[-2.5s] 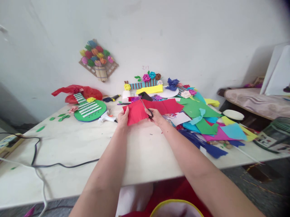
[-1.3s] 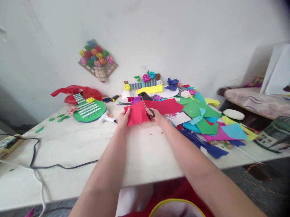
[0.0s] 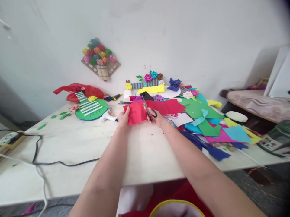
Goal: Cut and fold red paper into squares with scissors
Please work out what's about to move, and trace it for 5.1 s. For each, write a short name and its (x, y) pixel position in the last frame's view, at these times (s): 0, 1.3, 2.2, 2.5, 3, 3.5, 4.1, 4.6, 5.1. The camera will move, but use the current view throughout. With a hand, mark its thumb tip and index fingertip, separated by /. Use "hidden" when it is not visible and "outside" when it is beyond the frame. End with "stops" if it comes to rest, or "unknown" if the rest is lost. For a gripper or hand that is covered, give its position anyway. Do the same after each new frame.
left hand: (129, 107)/(131, 109) (135, 111)/(134, 110) (137, 111)/(135, 110) (138, 114)/(135, 112) (135, 112)/(133, 110) (133, 110)/(130, 108) stops
right hand: (148, 108)/(146, 113) (144, 113)/(148, 109) (144, 113)/(147, 109) (144, 113)/(147, 109) (147, 112)/(150, 112) (147, 114)/(149, 119) (145, 117)/(150, 120) stops

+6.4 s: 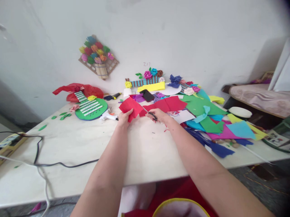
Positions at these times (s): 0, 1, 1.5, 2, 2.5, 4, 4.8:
black-handled scissors: (150, 113) (150, 113) (150, 111) (147, 117) (147, 108) (153, 104) (152, 105)
red paper square: hidden hidden (132, 109) (122, 105) (130, 110) (140, 113) (139, 112)
left hand: (134, 109)/(131, 107) (135, 110)/(133, 108) (134, 110)/(131, 107) (123, 107)/(121, 105) (131, 108)/(133, 104) (133, 109)/(132, 111) (133, 107)/(134, 108)
right hand: (145, 116)/(150, 117) (145, 114)/(150, 116) (146, 112)/(149, 115) (145, 112)/(146, 119) (140, 113)/(145, 106) (149, 110)/(151, 105) (146, 110)/(149, 105)

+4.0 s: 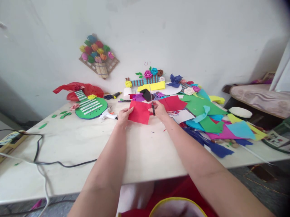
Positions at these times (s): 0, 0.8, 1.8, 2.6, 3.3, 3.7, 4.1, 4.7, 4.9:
black-handled scissors: (152, 104) (151, 105) (156, 106) (154, 105) (153, 105) (155, 104) (161, 105) (163, 103) (163, 103)
long red paper strip: (169, 104) (169, 104) (169, 104) (167, 104) (167, 103) (159, 106) (156, 110) (155, 109) (155, 106)
red paper square: (140, 112) (139, 112) hidden (148, 127) stops
right hand: (148, 109)/(151, 104) (146, 109)/(149, 105) (150, 104)/(153, 106) (151, 109)/(154, 107) (150, 109)/(154, 108) (152, 108)/(156, 107) (158, 106)/(161, 106) (167, 109)/(167, 105) (167, 109)/(167, 106)

